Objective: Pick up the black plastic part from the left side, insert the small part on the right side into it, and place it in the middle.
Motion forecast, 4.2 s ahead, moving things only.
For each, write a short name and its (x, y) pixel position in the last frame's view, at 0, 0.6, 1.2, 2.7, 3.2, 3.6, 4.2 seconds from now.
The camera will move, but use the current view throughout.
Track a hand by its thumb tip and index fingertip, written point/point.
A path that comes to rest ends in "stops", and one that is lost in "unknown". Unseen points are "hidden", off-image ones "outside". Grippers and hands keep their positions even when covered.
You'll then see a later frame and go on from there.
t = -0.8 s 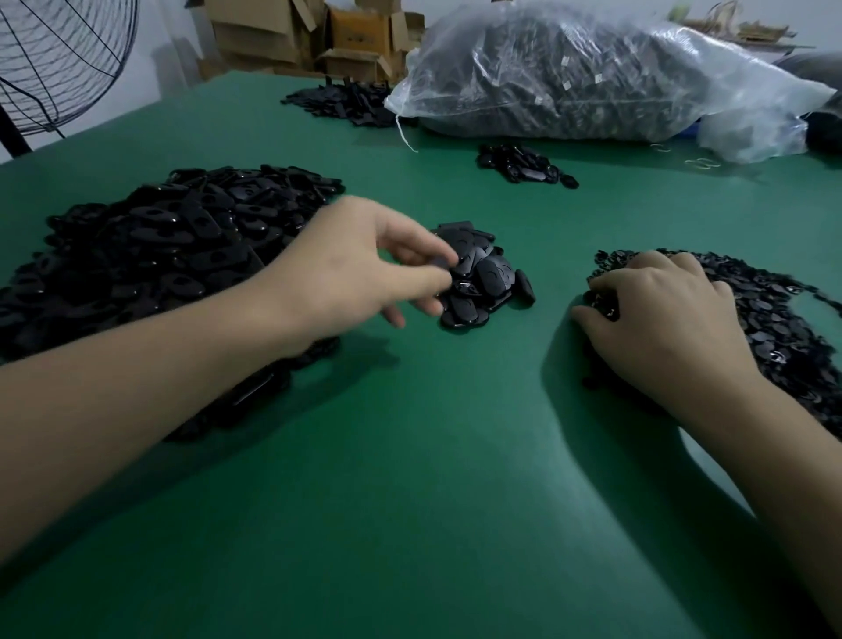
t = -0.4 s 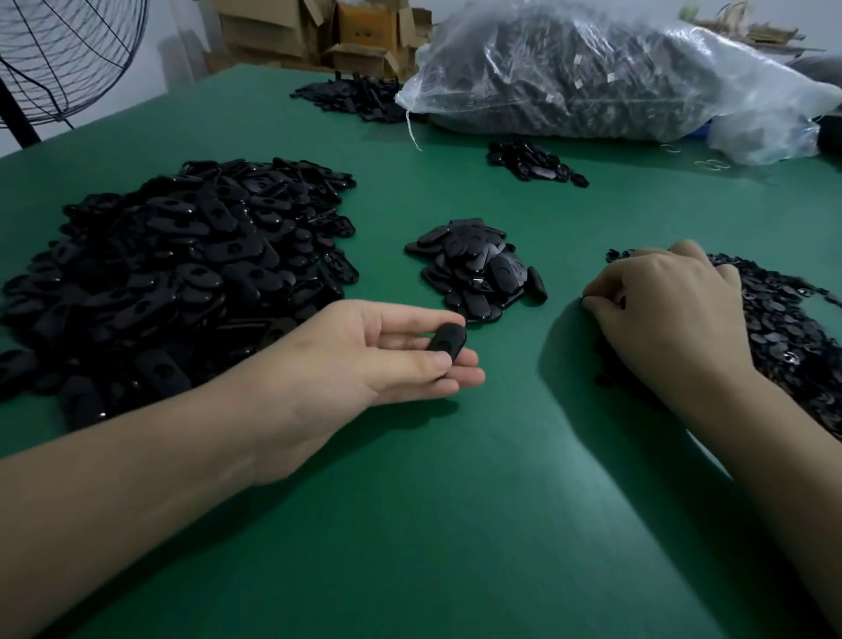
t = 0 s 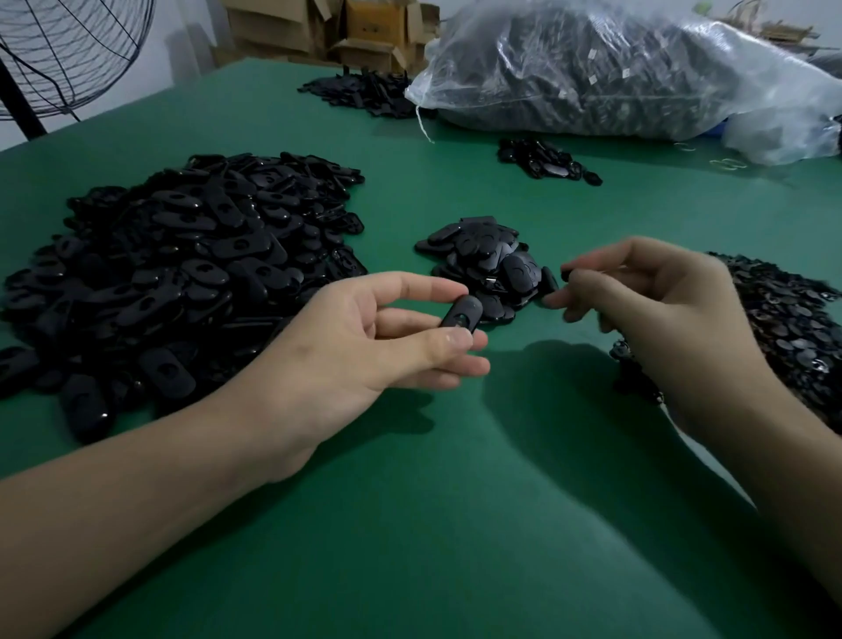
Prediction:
black oval plastic shell with hole: (460, 318) (453, 318) (435, 315) (461, 316) (469, 318) (472, 327) (469, 330)
small black plastic insert: (567, 274) (520, 297) (510, 303) (481, 317) hidden hidden hidden
left hand: (467, 335)/(462, 292) (454, 340)/(455, 287) (429, 307)/(465, 276) (440, 328)/(461, 295) (453, 341)/(462, 306) (465, 352)/(472, 311) (459, 340)/(463, 320)
right hand: (578, 274)/(571, 276) (537, 312)/(524, 285) (529, 325)/(499, 297) (492, 325)/(480, 336) (491, 326)/(488, 331) (478, 341)/(485, 349) (477, 339)/(481, 348)

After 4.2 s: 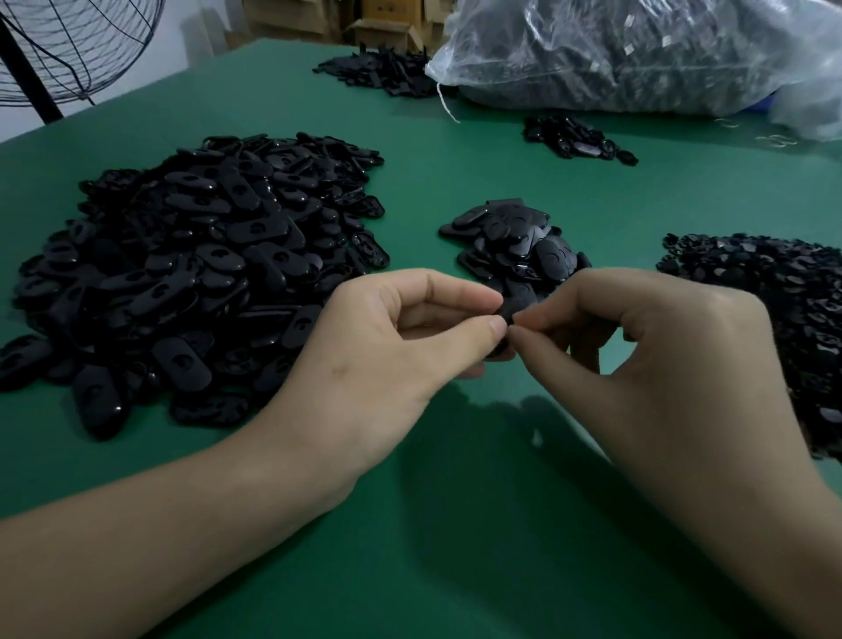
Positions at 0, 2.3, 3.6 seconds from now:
black oval plastic shell with hole: (507, 320) (512, 309) (499, 216)
left hand: (494, 332)/(499, 310) (507, 324)/(535, 299) (542, 233)/(519, 191)
right hand: (516, 331)/(520, 341) (517, 348)/(519, 326) (648, 213)/(614, 214)

